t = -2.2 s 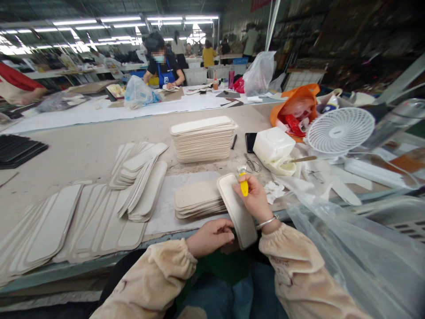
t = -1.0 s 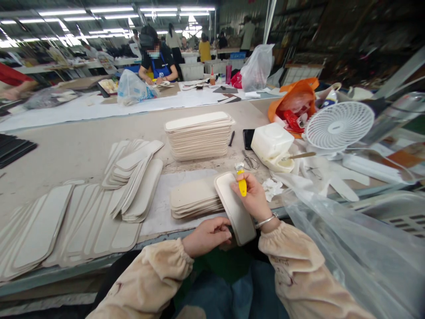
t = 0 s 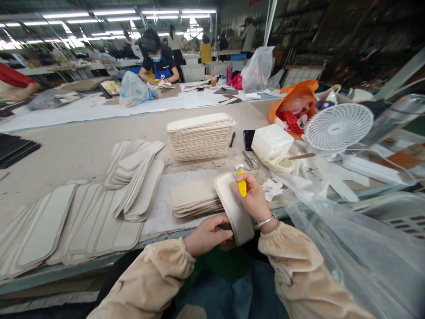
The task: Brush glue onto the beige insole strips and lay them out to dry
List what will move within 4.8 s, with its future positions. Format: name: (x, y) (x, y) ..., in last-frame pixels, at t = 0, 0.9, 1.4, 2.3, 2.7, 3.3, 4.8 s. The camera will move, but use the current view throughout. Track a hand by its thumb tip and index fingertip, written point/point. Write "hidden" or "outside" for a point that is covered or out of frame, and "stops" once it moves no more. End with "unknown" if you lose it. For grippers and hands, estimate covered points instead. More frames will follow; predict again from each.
yellow-handled glue brush: (242, 182) (238, 183) (237, 182) (238, 183) (237, 181) (238, 182) (256, 174)
left hand: (236, 235)/(236, 229) (236, 237)/(236, 236) (234, 239)/(235, 239) (234, 241)/(235, 240) (233, 241)/(235, 240) (235, 226)/(235, 227) (236, 234)/(239, 229)
right hand: (231, 187)/(239, 182) (228, 190)/(234, 185) (228, 189)/(234, 184) (228, 190)/(234, 184) (228, 189)/(234, 184) (228, 186)/(235, 183) (243, 174)/(254, 173)

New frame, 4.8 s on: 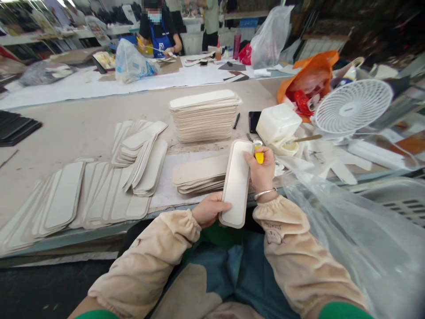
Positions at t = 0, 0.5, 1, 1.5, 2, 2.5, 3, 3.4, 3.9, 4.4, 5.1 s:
yellow-handled glue brush: (259, 154) (260, 154) (264, 156) (255, 156) (259, 156) (257, 155) (248, 157) stops
beige insole strip with white pad: (236, 183) (233, 186) (223, 177) (212, 166) (211, 167) (213, 167) (209, 167) stops
left hand: (236, 207)/(239, 204) (231, 207)/(238, 199) (196, 192)/(196, 172) (174, 168)/(172, 164) (172, 167)/(169, 162) (181, 171)/(181, 169) (199, 188)/(205, 187) (201, 187)/(206, 187) (203, 189)/(209, 189) stops
right hand: (246, 154)/(257, 153) (247, 155)/(259, 153) (249, 157)/(261, 153) (241, 158)/(252, 155) (244, 159)/(254, 155) (245, 159)/(251, 156) (239, 162)/(241, 160) stops

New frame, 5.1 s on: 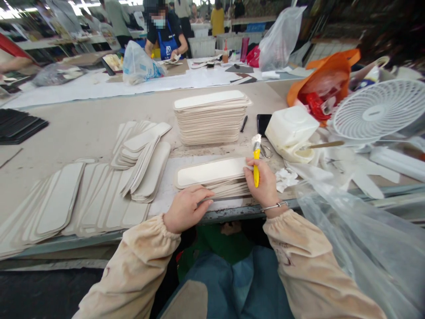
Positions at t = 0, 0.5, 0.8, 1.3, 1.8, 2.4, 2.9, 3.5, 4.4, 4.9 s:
left hand: (210, 200)/(214, 196) (214, 201)/(218, 198) (219, 202)/(223, 199) (221, 206)/(226, 202) (223, 207)/(226, 203) (223, 207)/(226, 203) (223, 207)/(226, 203) (223, 207)/(226, 203) (223, 211)/(227, 208) (223, 210)/(227, 208)

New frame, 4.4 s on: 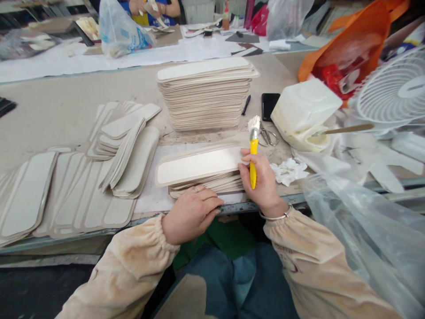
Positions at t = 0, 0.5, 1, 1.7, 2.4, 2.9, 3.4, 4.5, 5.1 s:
yellow-handled glue brush: (254, 152) (254, 151) (263, 151) (263, 151) (272, 150) (293, 149) (295, 147) (288, 147) (281, 148)
beige insole strip with white pad: (201, 166) (201, 165) (207, 157) (205, 157) (205, 159) (221, 163) (226, 177) (204, 53) (195, 64)
left hand: (220, 209)/(225, 205) (220, 209)/(224, 206) (162, 161)/(161, 155) (165, 157)/(158, 147) (156, 157)/(146, 144) (173, 160)/(178, 155) (192, 186)/(196, 165) (180, 43)/(178, 40) (167, 58)/(169, 54)
right hand: (244, 167)/(243, 161) (243, 167)/(243, 161) (246, 164)/(251, 154) (244, 163)/(252, 152) (249, 160)/(263, 152) (269, 155)/(288, 151) (273, 153)/(291, 150) (275, 152)/(277, 153) (271, 152)/(271, 155)

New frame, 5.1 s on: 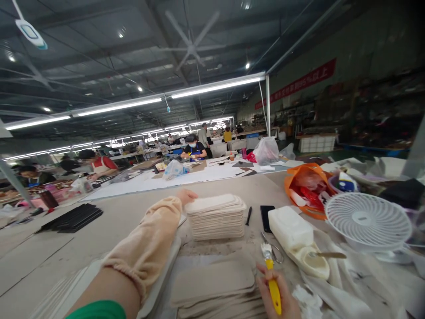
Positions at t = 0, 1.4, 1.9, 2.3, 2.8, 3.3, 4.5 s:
yellow-handled glue brush: (271, 276) hidden hidden outside outside (231, 285) (253, 296)
stack of plain beige insole strips: (216, 288) (216, 288) (216, 288) (216, 288) (216, 288) (215, 298) (219, 293)
left hand: (196, 202)/(197, 199) (193, 267)/(197, 245) unknown

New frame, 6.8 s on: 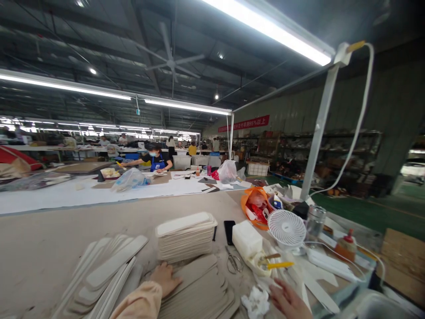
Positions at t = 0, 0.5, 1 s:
stack of plain beige insole strips: (199, 289) (202, 287) (201, 308)
left hand: (179, 277)/(172, 276) (185, 285)/(181, 280) (195, 282)/(191, 285)
right hand: (270, 285)/(270, 281) (228, 290)/(228, 279) outside

